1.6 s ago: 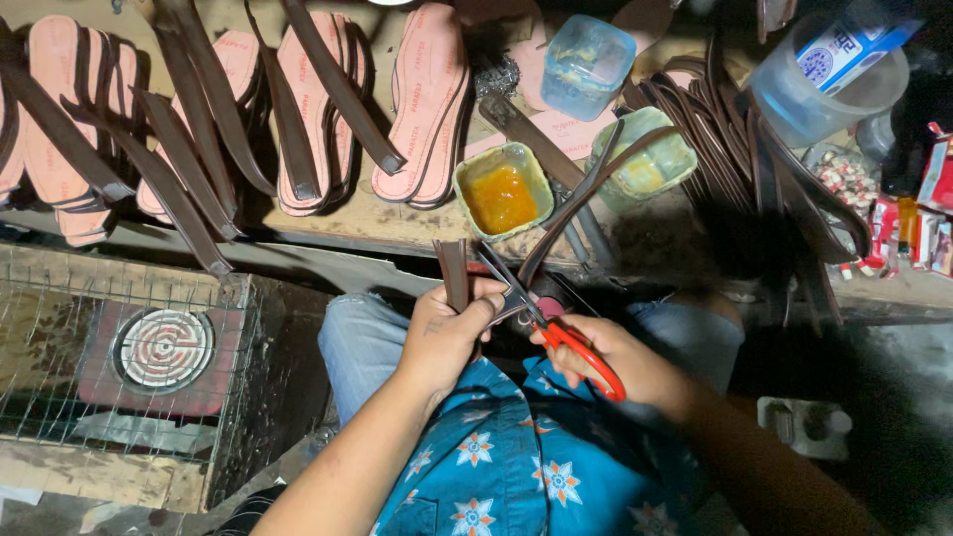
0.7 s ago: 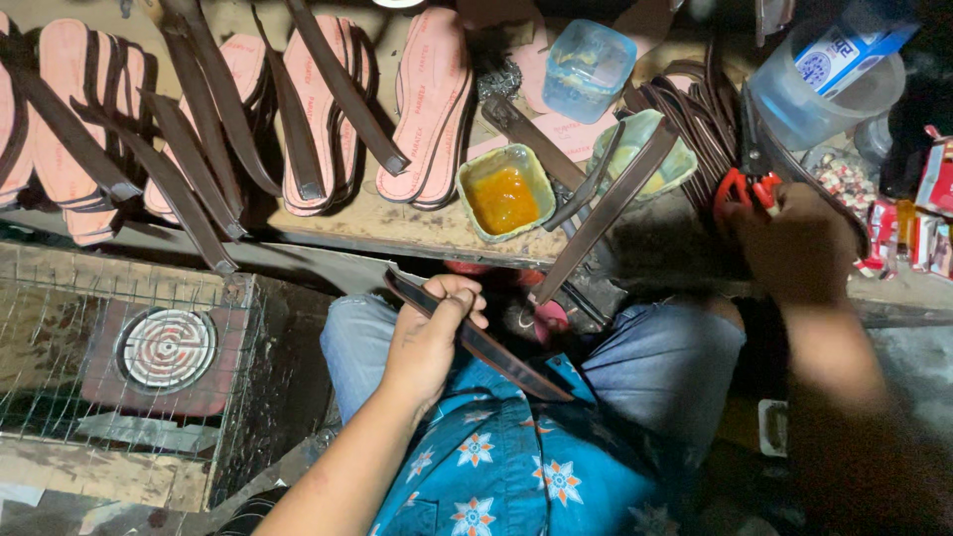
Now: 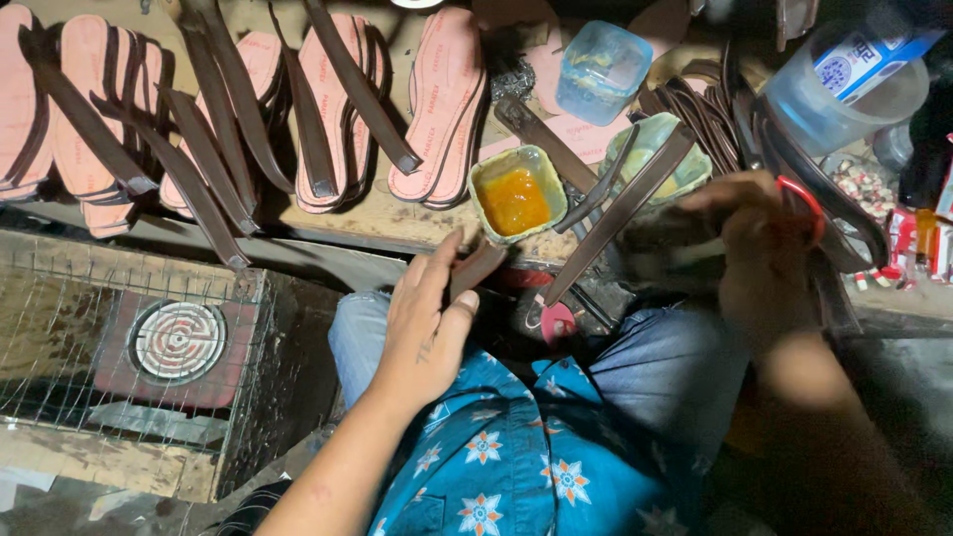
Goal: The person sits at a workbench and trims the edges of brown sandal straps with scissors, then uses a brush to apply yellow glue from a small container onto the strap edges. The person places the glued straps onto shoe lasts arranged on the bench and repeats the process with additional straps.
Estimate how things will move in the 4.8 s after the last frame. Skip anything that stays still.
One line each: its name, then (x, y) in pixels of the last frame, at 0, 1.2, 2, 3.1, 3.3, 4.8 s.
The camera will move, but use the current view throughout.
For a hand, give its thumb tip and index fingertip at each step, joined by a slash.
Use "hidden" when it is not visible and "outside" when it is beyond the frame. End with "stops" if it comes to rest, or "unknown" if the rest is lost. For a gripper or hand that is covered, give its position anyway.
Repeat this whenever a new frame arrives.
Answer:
glue brush with red tip: hidden (575, 189) (576, 252) (548, 281) (583, 273) (610, 293)
brown sandal strap: (468, 277) (444, 294) (472, 286) (420, 246) (407, 252) (384, 273)
left hand: (464, 303)/(452, 242) (447, 292)/(463, 284) (478, 284)/(498, 268) (430, 242)/(431, 230) (470, 271)/(467, 264) (474, 277)/(484, 296)
right hand: (752, 220)/(696, 220) (556, 202)/(553, 193) (559, 266)/(560, 254) (514, 305)/(508, 287) (560, 257)/(544, 255) (583, 276)/(573, 272)

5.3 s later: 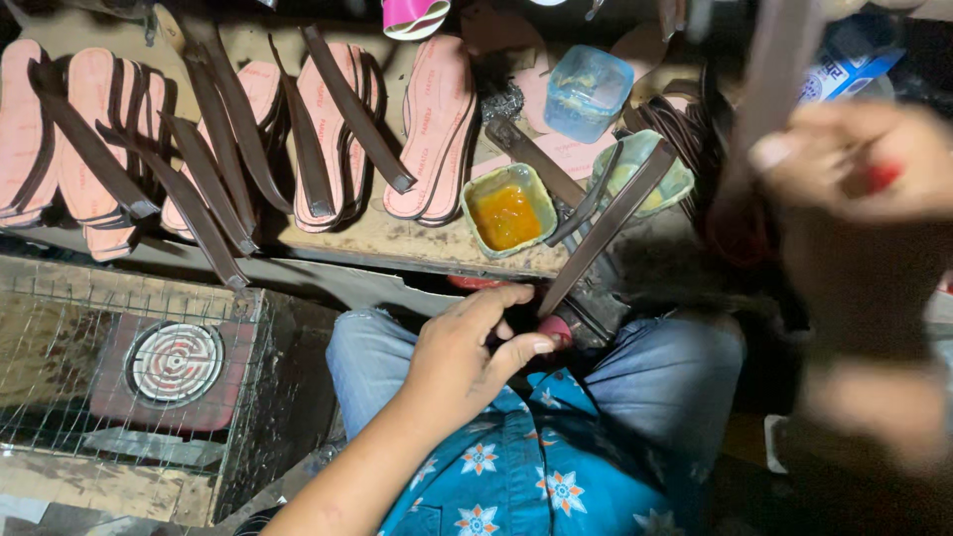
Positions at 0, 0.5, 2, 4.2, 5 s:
glue brush with red tip: (876, 177) hidden (578, 307) hidden (704, 205)
brown sandal strap: (608, 226) (608, 226) (345, 311) hidden hidden
left hand: (547, 348)/(525, 298) (516, 345)/(509, 317) (450, 288)/(448, 298) (494, 356)/(488, 330) (484, 352)/(484, 332)
right hand: (756, 148)/(778, 117) (770, 93)/(791, 45) (560, 316)/(552, 302) (931, 41)/(950, 45) (697, 212)/(722, 206)

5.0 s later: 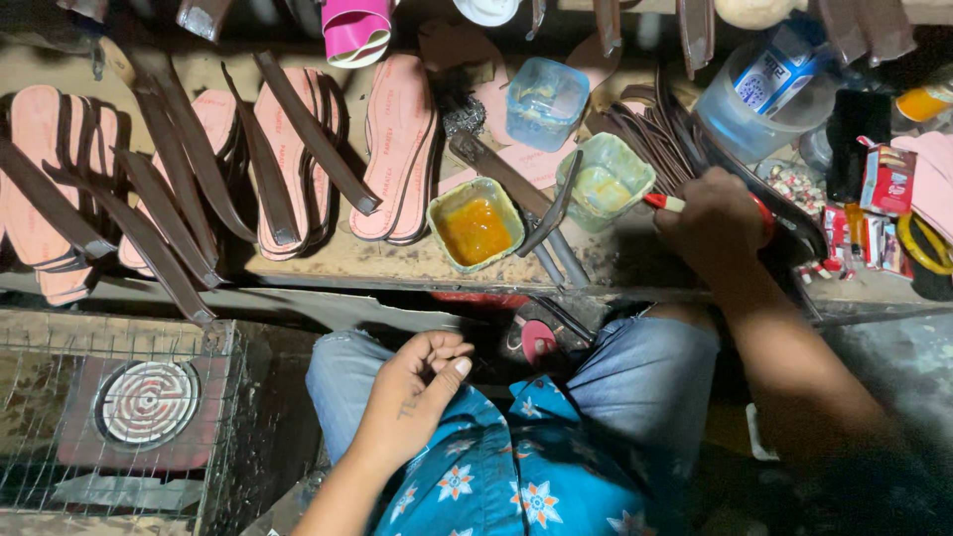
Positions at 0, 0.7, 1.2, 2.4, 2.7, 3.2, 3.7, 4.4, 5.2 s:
glue brush with red tip: (670, 204) (628, 266) (576, 342) (533, 214) (588, 255) (560, 286) (558, 288) (530, 328) (542, 346)
bunch of brown sandal straps: hidden (614, 203) (427, 351) (426, 336) (434, 346) (432, 342) (427, 339) (407, 320) (373, 315)
brown sandal strap: hidden hidden hidden hidden hidden hidden hidden (476, 283) (347, 270)
left hand: (464, 366)/(463, 346) (488, 360)/(485, 330) (385, 291)/(383, 253) (419, 299)/(430, 289) (452, 318)/(448, 312) (468, 341)/(471, 314) (454, 332)/(459, 314) (468, 324)/(459, 313) (419, 290)/(424, 311)
right hand: (664, 211)/(687, 204) (639, 259)/(654, 242) (537, 348)/(525, 316) (526, 219)/(524, 202) (543, 259)/(554, 241) (528, 296)/(538, 284) (536, 297)/(536, 287) (492, 340)/(502, 339) (516, 354)/(511, 338)

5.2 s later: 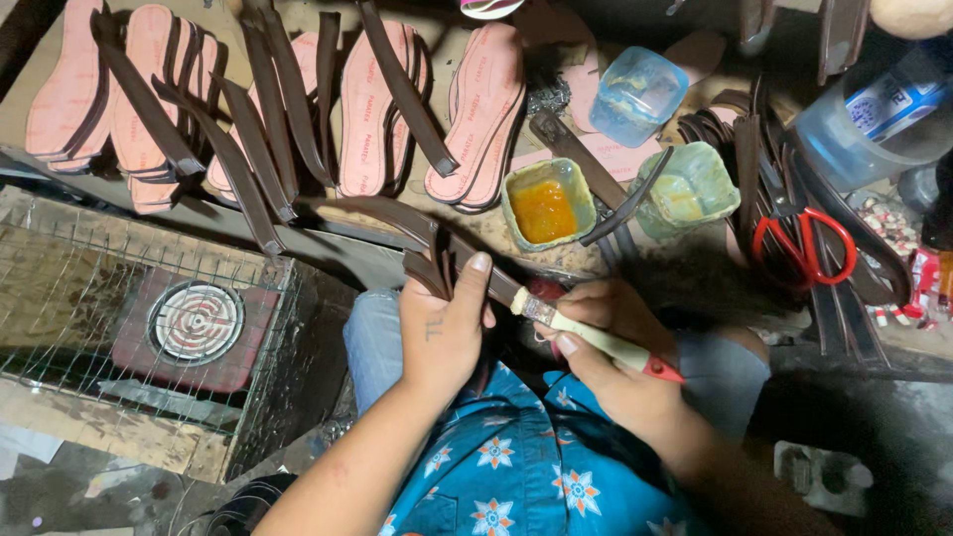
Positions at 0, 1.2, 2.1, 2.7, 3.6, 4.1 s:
glue brush with red tip: (596, 337) (619, 364) hidden hidden (643, 304) (640, 294)
bunch of brown sandal straps: (433, 275) (458, 285) (413, 297) (440, 326) (490, 336) (490, 321)
brown sandal strap: (417, 228) (411, 223) outside hidden hidden hidden
left hand: (483, 259)/(482, 281) (504, 273)/(493, 284) (414, 230)/(432, 251) (434, 299)/(447, 297) (511, 308)/(543, 296) (528, 327)/(545, 316)
right hand: (567, 340)/(566, 322) (574, 343)/(581, 334) outside outside (613, 308)/(601, 289) (596, 303)/(607, 285)

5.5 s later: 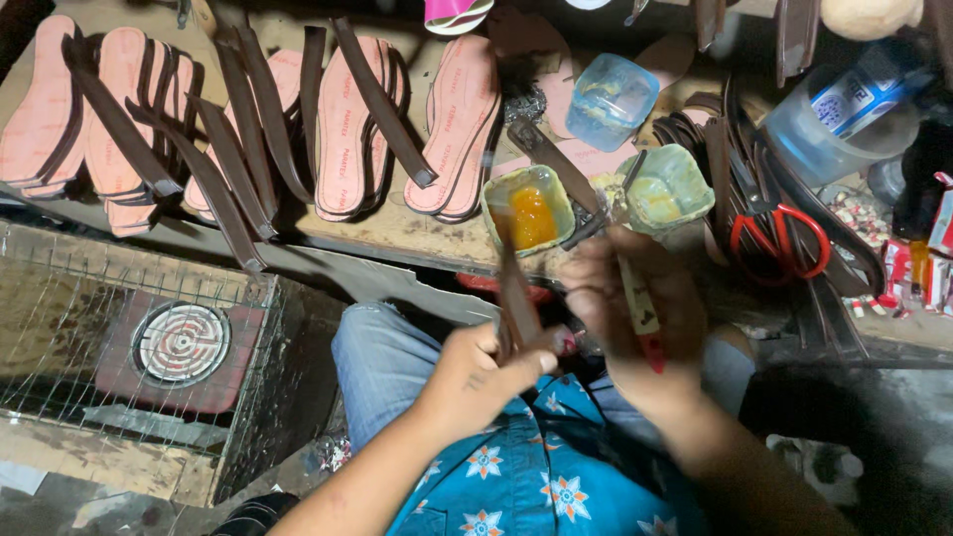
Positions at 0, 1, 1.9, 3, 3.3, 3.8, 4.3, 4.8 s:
glue brush with red tip: (636, 295) (597, 313) (615, 355) outside (593, 220) (557, 194) (643, 236) (609, 276)
bunch of brown sandal straps: (509, 339) (425, 289) (545, 353) (412, 302) (471, 296) (474, 304) (452, 312) (467, 323)
brown sandal strap: (514, 286) (377, 247) (531, 243) hidden hidden hidden hidden hidden
left hand: (548, 354)/(549, 349) (475, 280)/(481, 299) (560, 367)/(552, 340) (412, 279)/(420, 258) (478, 293)/(485, 284) (481, 289)/(490, 275) (492, 286)/(492, 276) (492, 300)/(509, 287)
right hand: (588, 307)/(620, 245) (586, 308)/(575, 292) (583, 353)/(582, 326) (909, 180)/(950, 157) (581, 234)/(583, 215) (547, 211)/(548, 205) (614, 242)/(619, 229) (583, 284)/(590, 268)

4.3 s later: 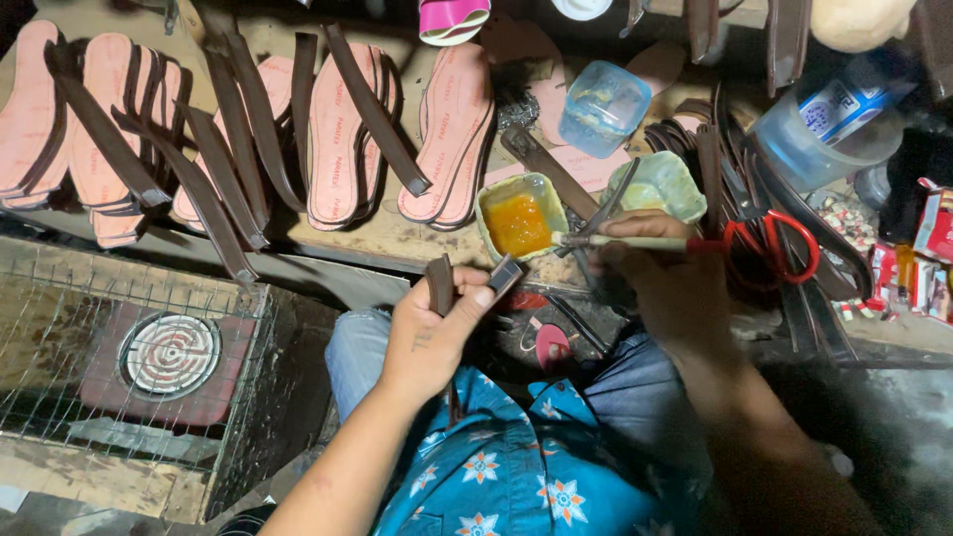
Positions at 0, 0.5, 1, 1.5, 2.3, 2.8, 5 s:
glue brush with red tip: (637, 243) (604, 283) (595, 293) (602, 318) (653, 286) (574, 303) (654, 326)
bunch of brown sandal straps: (448, 320) (462, 331) (476, 335) (465, 335) (419, 307) (416, 304) hidden
brown sandal strap: hidden hidden hidden hidden (345, 273) (327, 288) hidden
left hand: (488, 294)/(487, 284) (488, 308)/(504, 294) (496, 313)/(516, 294) (490, 302)/(507, 283) (469, 291)/(478, 295) (456, 278)/(470, 304) outside
right hand: (609, 249)/(613, 236) (579, 291)/(586, 275) (571, 299)/(581, 286) (576, 304)/(571, 297) (632, 272)/(609, 259) (566, 307)/(560, 294) (624, 324)/(615, 309)

